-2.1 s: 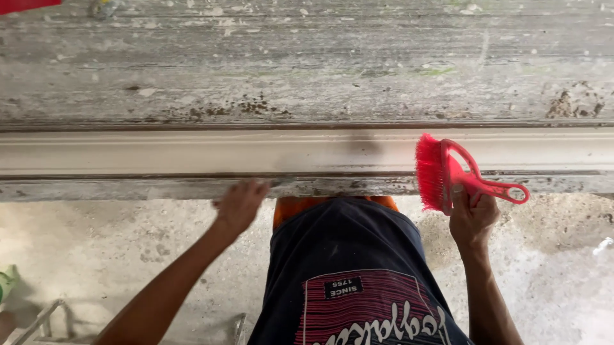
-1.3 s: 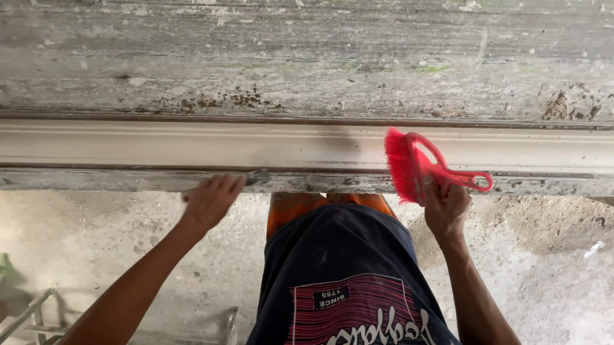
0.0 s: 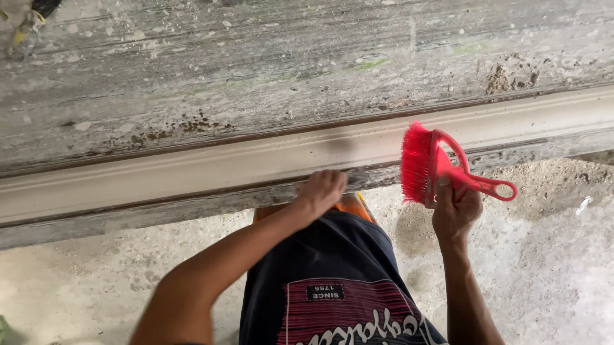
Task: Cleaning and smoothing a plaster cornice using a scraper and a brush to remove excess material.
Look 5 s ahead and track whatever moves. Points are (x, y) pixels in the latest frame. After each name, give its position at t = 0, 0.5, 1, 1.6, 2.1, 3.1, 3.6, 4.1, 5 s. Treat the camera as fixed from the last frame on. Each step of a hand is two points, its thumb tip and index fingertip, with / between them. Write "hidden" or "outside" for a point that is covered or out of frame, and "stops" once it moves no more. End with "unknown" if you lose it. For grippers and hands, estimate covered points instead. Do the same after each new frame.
red hand brush: (438, 168) (246, 172) (404, 161) (450, 166) (419, 170) (589, 156) outside (313, 84) (392, 84)
metal scraper: (352, 177) (179, 218) (176, 205) (199, 162) (250, 146) (298, 155) (300, 151) (253, 182) (271, 139)
left hand: (324, 189)/(334, 175) (167, 247)/(168, 223) (183, 226)/(172, 215) (205, 184)/(196, 169) (253, 165)/(245, 153) (301, 177)/(294, 167) (302, 172)/(293, 162) (268, 199)/(257, 194) (271, 161)/(265, 150)
right hand: (445, 179)/(445, 182) (256, 185)/(258, 187) (415, 176)/(410, 181) (465, 184)/(460, 184) (451, 172)/(441, 170) (601, 169)/(588, 173) outside (336, 92)/(338, 93) (409, 91)/(413, 87)

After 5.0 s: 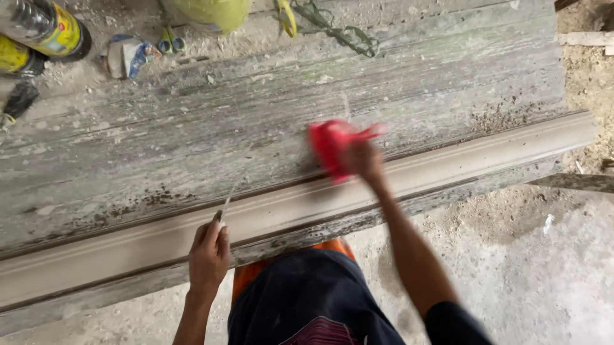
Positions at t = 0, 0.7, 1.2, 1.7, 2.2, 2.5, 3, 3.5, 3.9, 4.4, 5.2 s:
red hand brush: (335, 146) (468, 195) (526, 180) (381, 132) (501, 96) (428, 133) (434, 152) (302, 118) (461, 82) (380, 124) (513, 92)
metal scraper: (224, 208) (343, 157) (371, 148) (317, 151) (255, 173) (303, 124) (328, 77) (268, 109) (253, 182) (266, 160) (329, 163)
left hand: (225, 229)/(220, 218) (338, 162)/(333, 156) (372, 149)/(362, 147) (322, 164)/(310, 161) (254, 182)/(248, 179) (293, 130)/(288, 135) (315, 78)/(300, 88) (267, 122)/(259, 127) (253, 198)/(246, 192) (265, 176)/(260, 170) (331, 183)/(323, 175)
right hand: (350, 150)/(352, 147) (479, 201)/(480, 205) (534, 188)/(537, 192) (402, 136)/(397, 140) (506, 104)/(507, 106) (442, 137)/(440, 141) (443, 162)/(441, 167) (321, 120)/(321, 124) (457, 88)/(462, 86) (401, 132)/(398, 129) (516, 103)/(505, 112)

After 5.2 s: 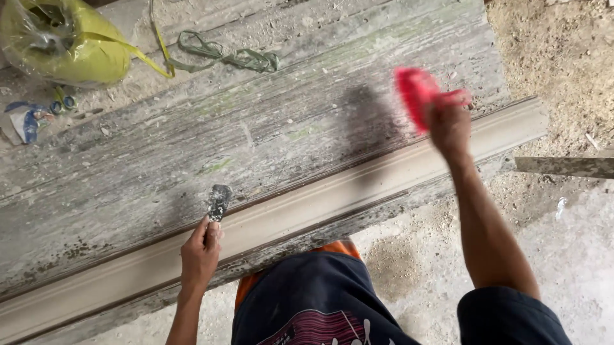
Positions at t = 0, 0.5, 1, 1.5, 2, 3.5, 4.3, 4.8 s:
red hand brush: (422, 97) (396, 146) (348, 174) (264, 212) (477, 160) (531, 158) (464, 122) (500, 77)
metal scraper: (218, 205) (210, 207) (213, 215) (204, 212) (213, 213) (310, 180) (332, 178) (300, 219)
left hand: (217, 227)/(216, 217) (213, 229)/(209, 219) (213, 238)/(208, 226) (206, 232)/(203, 224) (212, 231)/(209, 222) (316, 199)/(315, 201) (345, 197)/(335, 194) (319, 230)/(317, 234)
right hand: (427, 109)/(419, 119) (418, 143)/(411, 144) (370, 171)/(363, 170) (305, 190)/(306, 189) (478, 169)/(473, 175) (529, 176)/(527, 172) (481, 131)/(478, 127) (513, 74)/(514, 71)

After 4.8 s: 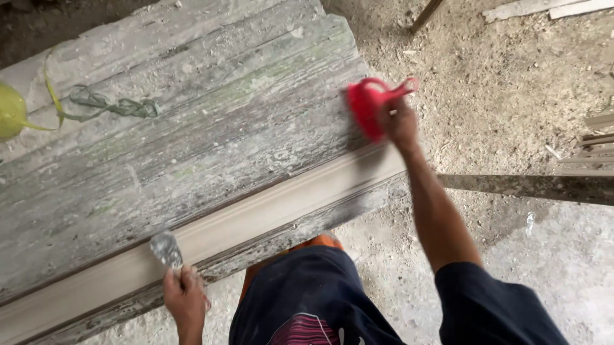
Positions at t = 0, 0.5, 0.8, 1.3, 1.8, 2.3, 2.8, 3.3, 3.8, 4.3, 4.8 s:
red hand brush: (372, 105) (244, 149) (419, 54) (348, 119) (299, 172) (296, 202) (469, 153) (458, 169) (380, 153) (121, 230) outside
metal scraper: (169, 254) (174, 218) (173, 244) (180, 221) (195, 210) (192, 227) (192, 239) (185, 278) (158, 311) outside outside
left hand: (189, 264)/(191, 268) (189, 238)/(188, 238) (193, 259)/(191, 257) (197, 239)/(194, 237) (209, 231)/(207, 229) (206, 244)/(208, 244) (205, 253)/(204, 247) (203, 296)/(197, 291) (169, 328)/(162, 322) outside outside
right hand: (382, 103)/(385, 100) (262, 145)/(263, 141) (407, 55)/(414, 53) (364, 119)/(363, 111) (330, 160)/(321, 159) (336, 192)/(338, 192) (472, 162)/(470, 167) (455, 173)/(458, 168) (371, 150)/(367, 145) (137, 233)/(137, 233) outside

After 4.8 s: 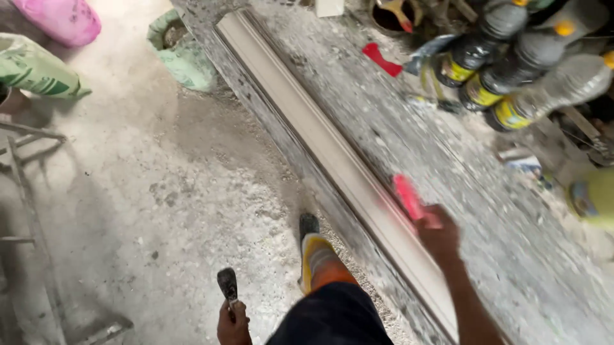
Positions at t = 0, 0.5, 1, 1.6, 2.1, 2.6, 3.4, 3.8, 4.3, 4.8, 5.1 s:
red hand brush: (411, 200) (329, 108) outside outside outside outside (382, 108) (468, 156) (469, 150) (469, 150) hidden
metal scraper: (228, 287) (198, 142) (158, 38) (107, 15) (113, 16) (123, 13) (185, 38) (296, 73) (364, 84) (389, 100) (389, 100)
left hand: (238, 301)/(230, 299) (205, 163)/(202, 162) (160, 56)/(162, 58) (115, 31)/(119, 37) (120, 34)/(123, 39) (131, 31)/(134, 36) (184, 60)/(184, 58) (282, 93)/(282, 82) (307, 99)/(313, 87) (159, 98)/(162, 102) (104, 44)/(113, 59)
right hand: (425, 218)/(427, 211) (332, 111)/(329, 102) outside (183, 3)/outside outside outside (393, 123)/(391, 127) (465, 174)/(463, 174) (357, 99)/(355, 100) (377, 116)/(382, 120) (210, 32)/(215, 24)

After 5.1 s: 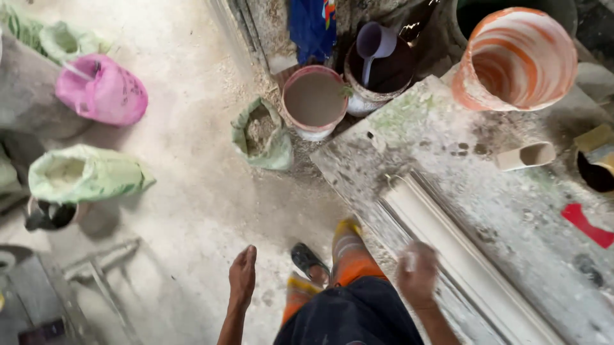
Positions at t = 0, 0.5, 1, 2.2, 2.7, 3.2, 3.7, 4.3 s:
pale green sack of plaster scraps: (261, 135) (261, 135) (261, 135) (265, 127) (261, 125) (267, 117) (271, 111) (268, 118)
left hand: (252, 249)/(252, 250) (197, 147)/(199, 160) (234, 113)/(232, 111) (243, 113)/(240, 114) (230, 112)/(228, 111) (244, 101)/(239, 98) (263, 88)/(258, 90) (244, 100)/(245, 108)
right hand: (406, 256)/(413, 246) (270, 168)/(269, 172) (274, 156)/(276, 158) (274, 158)/(279, 156) (273, 158)/(275, 159) (283, 147)/(286, 149) (293, 134)/(300, 137) (290, 142)/(293, 151)

